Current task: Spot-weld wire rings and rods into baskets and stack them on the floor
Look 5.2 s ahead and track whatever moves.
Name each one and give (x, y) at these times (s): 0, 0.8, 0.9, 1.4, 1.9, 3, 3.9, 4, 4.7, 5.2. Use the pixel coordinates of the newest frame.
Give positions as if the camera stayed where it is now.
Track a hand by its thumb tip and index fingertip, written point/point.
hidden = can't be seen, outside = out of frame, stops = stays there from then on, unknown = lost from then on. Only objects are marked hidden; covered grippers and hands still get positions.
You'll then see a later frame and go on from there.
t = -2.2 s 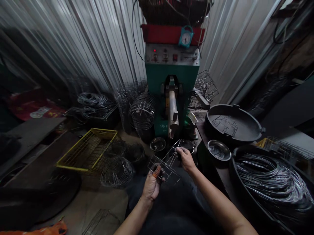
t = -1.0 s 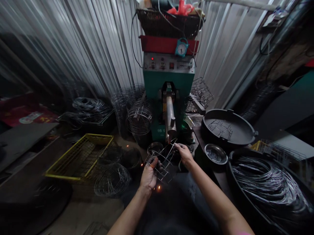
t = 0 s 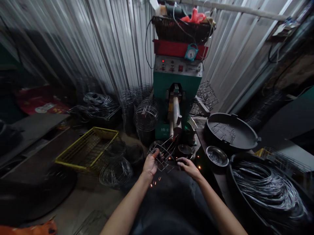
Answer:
round wire basket frame: (162, 155) (168, 179) (168, 175) (168, 170) (167, 175) (165, 181) (169, 182) (169, 180) (166, 167) (164, 156)
short metal rod: hidden hidden hidden hidden hidden (181, 167) (181, 167) (180, 165) (176, 151) (176, 143)
left hand: (160, 150)/(157, 151) (169, 206)/(168, 196) (169, 193)/(166, 183) (167, 175)/(163, 172) (166, 181)/(163, 178) (165, 190)/(162, 187) (167, 190)/(165, 187) (167, 189)/(165, 186) (165, 171)/(163, 170) (166, 159)/(163, 158)
right hand: (178, 162)/(176, 160) (173, 161)/(173, 160) (187, 153)/(185, 151) (214, 161)/(212, 159) (214, 155)/(216, 154) (181, 166)/(181, 171) (181, 166)/(181, 172) (181, 165)/(181, 170) (178, 151)/(178, 155) (177, 142)/(177, 146)

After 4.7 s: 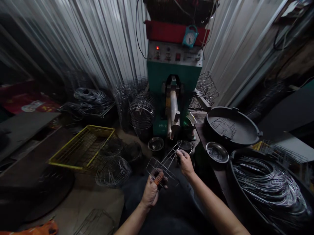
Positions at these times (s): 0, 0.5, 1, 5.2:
round wire basket frame: (164, 168) (162, 157) (164, 160) hidden
short metal rod: (175, 151) (175, 142) (176, 144) hidden
left hand: (163, 173)/(161, 172) (163, 161)/(161, 159) (166, 159)/(163, 159) unknown
right hand: (177, 150)/(177, 155) (175, 141)/(176, 145) (176, 145)/(174, 147) unknown

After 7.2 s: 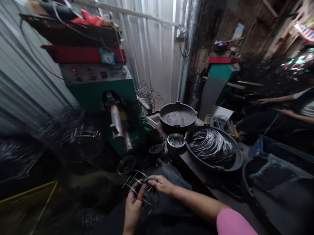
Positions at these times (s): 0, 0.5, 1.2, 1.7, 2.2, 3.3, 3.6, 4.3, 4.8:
round wire basket frame: (139, 191) (146, 190) (139, 188) (129, 180) (126, 188) (124, 172) (125, 166) (127, 163) (127, 164)
large wire ring: hidden (209, 144) (220, 126) (137, 172) (136, 183) (136, 172) (139, 164) (137, 157) (137, 157)
left hand: (146, 187)/(142, 180) (152, 183)/(147, 178) (135, 177)/(135, 176) (102, 182)/(120, 175) (112, 186)/(115, 191) (120, 170)/(122, 172) (122, 163)/(124, 164) (123, 157)/(124, 158) (122, 156)/(123, 158)
right hand: (148, 181)/(144, 181) (211, 130)/(215, 132) (222, 117)/(220, 118) (148, 157)/(147, 157) (142, 166)/(142, 167) (137, 154)/(136, 155) (138, 148)/(137, 150) (137, 143)/(136, 145) (138, 143)/(137, 144)

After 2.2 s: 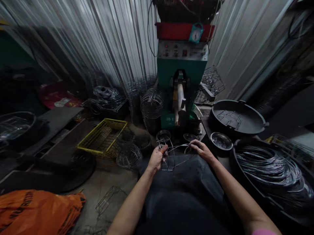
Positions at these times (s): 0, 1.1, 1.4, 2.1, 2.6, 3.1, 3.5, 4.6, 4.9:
round wire basket frame: (166, 153) (168, 139) (170, 134) (172, 132) (172, 132) (174, 134) (176, 134) (178, 131) (178, 132)
large wire ring: (182, 153) (182, 146) (185, 141) (184, 136) (184, 136) (186, 134) (185, 132) (184, 128) (184, 129)
left hand: (167, 145)/(166, 149) (172, 138)/(171, 140) (174, 133)/(174, 135) (175, 130)/(175, 131) (176, 129)/(174, 130) (175, 128)/(175, 129) (175, 127)/(174, 128) (176, 123)/(174, 125) (176, 123)/(175, 125)
right hand: (190, 145)/(189, 145) (187, 133)/(185, 133) (188, 129)/(186, 130) (188, 125)/(186, 126) (188, 125)/(186, 126) (185, 133)/(182, 132) (189, 130)/(188, 130) (188, 125)/(187, 126) (188, 125)/(187, 126)

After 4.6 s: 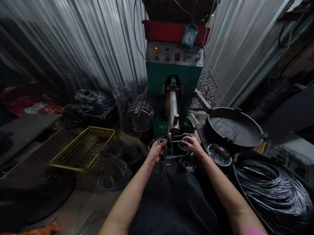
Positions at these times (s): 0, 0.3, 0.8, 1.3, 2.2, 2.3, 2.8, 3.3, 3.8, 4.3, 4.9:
round wire basket frame: (171, 149) (170, 151) (170, 151) (174, 154) (167, 184) (166, 180) (167, 179) (160, 177) (160, 178) (165, 162) (168, 152)
large wire ring: (178, 146) (177, 147) (178, 147) (184, 150) (179, 170) (177, 168) (177, 170) (173, 173) (170, 171) (174, 155) (177, 145)
left hand: (168, 141)/(167, 141) (168, 141)/(167, 142) (168, 141)/(167, 142) (166, 146)/(165, 147) (146, 180)/(159, 174) (148, 185)/(161, 175) (162, 193)/(165, 175) (168, 190)/(164, 169) (160, 179)/(159, 165) (162, 157)/(160, 151) (164, 146)/(162, 141)
right hand: (183, 141)/(182, 141) (182, 141)/(182, 142) (182, 141)/(182, 142) (194, 149)/(194, 149) (196, 166)/(195, 156) (194, 164)/(194, 156) (192, 162)/(192, 156) (185, 164)/(183, 163) (173, 172)/(174, 169) (175, 158)/(176, 157) (176, 147)/(176, 147)

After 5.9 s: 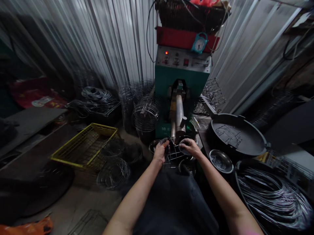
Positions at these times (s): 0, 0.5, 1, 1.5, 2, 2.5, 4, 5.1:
round wire basket frame: (174, 151) (174, 151) (175, 150) (173, 156) (173, 154) (173, 152) (175, 152) (157, 193)
large wire ring: (179, 146) (180, 146) (181, 146) (180, 151) (180, 150) (179, 148) (182, 148) (155, 201)
left hand: (171, 140)/(168, 140) (171, 139)/(169, 140) (171, 139)/(170, 141) (171, 151)/(169, 146) (172, 150)/(169, 145) (172, 147)/(170, 143) (171, 149)/(170, 144) (157, 154)/(160, 148)
right hand: (179, 144)/(180, 145) (179, 142)/(180, 143) (181, 136)/(181, 135) (183, 146)/(185, 147) (180, 147)/(183, 148) (180, 143)/(183, 145) (189, 142)/(189, 143) (167, 173)/(164, 165)

